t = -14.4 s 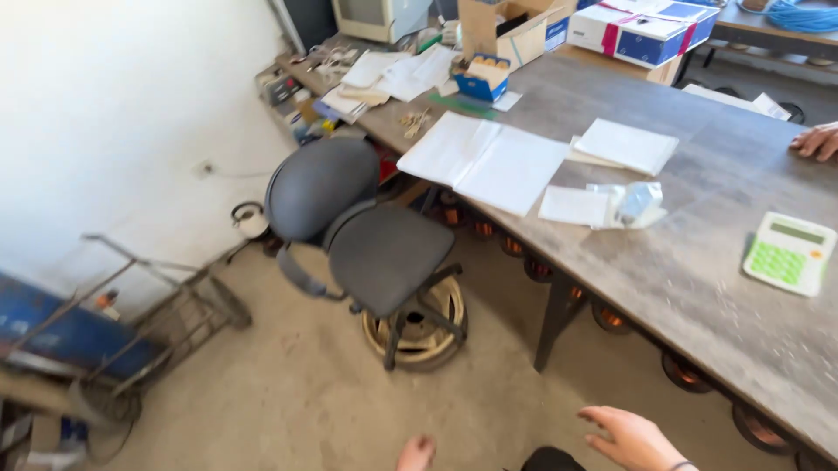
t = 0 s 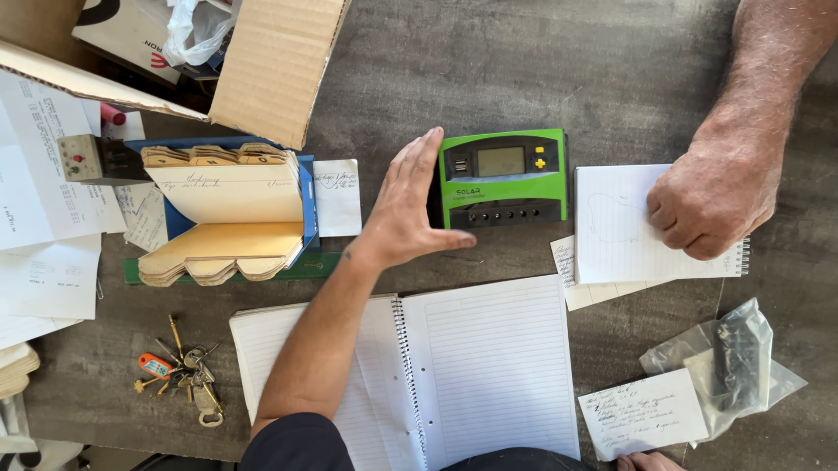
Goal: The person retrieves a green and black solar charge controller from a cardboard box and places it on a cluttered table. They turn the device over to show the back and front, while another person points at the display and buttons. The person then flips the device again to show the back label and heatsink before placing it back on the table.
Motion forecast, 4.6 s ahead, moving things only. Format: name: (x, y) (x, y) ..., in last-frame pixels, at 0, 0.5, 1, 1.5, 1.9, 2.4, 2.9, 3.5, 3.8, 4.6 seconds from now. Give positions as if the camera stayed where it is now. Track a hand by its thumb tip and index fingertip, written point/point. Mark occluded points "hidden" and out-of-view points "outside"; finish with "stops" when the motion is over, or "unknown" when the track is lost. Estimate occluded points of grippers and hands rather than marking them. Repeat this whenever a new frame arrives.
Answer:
green and black solar charge controller: (503, 179) (505, 176) (513, 167) (509, 161) (509, 162) (509, 166) (532, 263) (529, 298) (535, 298) (534, 345)
left hand: (480, 249)/(443, 131) (467, 240)/(445, 136) (470, 204)/(450, 132) (465, 191)/(447, 129) (463, 189)/(446, 130) (464, 198)/(447, 133) (440, 256)/(477, 238) (443, 284)/(477, 309) (439, 275)/(465, 317) (474, 373)/(490, 314)

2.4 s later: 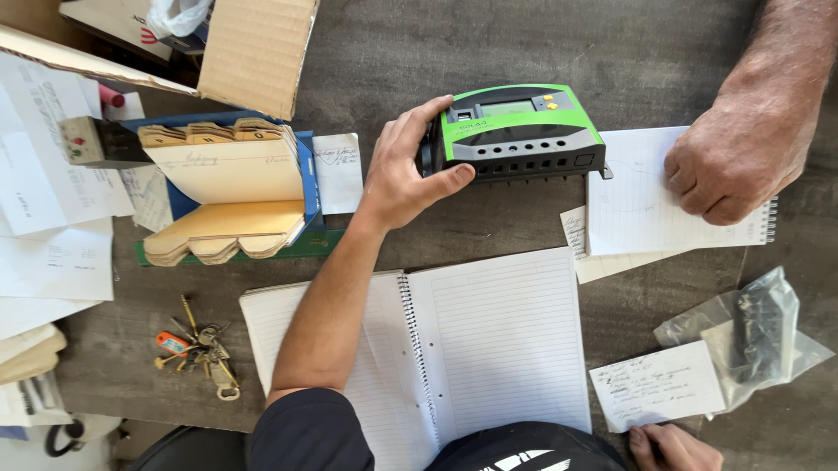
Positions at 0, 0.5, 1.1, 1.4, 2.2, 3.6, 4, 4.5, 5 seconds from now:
green and black solar charge controller: (516, 133) (540, 235) (540, 273) (546, 273) (544, 321) (563, 325) (569, 312) (565, 326) (546, 303)
left hand: (468, 169)/(450, 101) (442, 230)/(482, 211) (450, 260)/(486, 285) (446, 251)/(474, 293) (482, 349)/(497, 290) (496, 336)/(502, 314) (501, 318)/(512, 325) (507, 349)/(506, 288) (514, 299)/(500, 224)
right hand: (636, 424)/(640, 433) (686, 446)/(680, 444) (638, 289)/(602, 292) (634, 302)/(606, 295) (601, 340)/(663, 304) (595, 341)/(661, 330) (605, 338)/(657, 338) (597, 336)/(670, 307) (615, 326)/(639, 277)

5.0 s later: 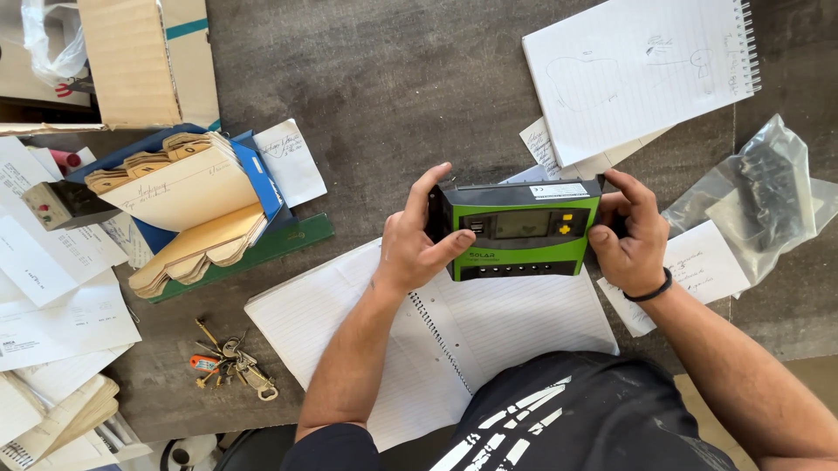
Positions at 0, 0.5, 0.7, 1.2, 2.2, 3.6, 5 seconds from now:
right hand: (597, 232)/(614, 174) (589, 222)/(603, 171) (589, 219)/(602, 170) (593, 216)/(603, 167) stops

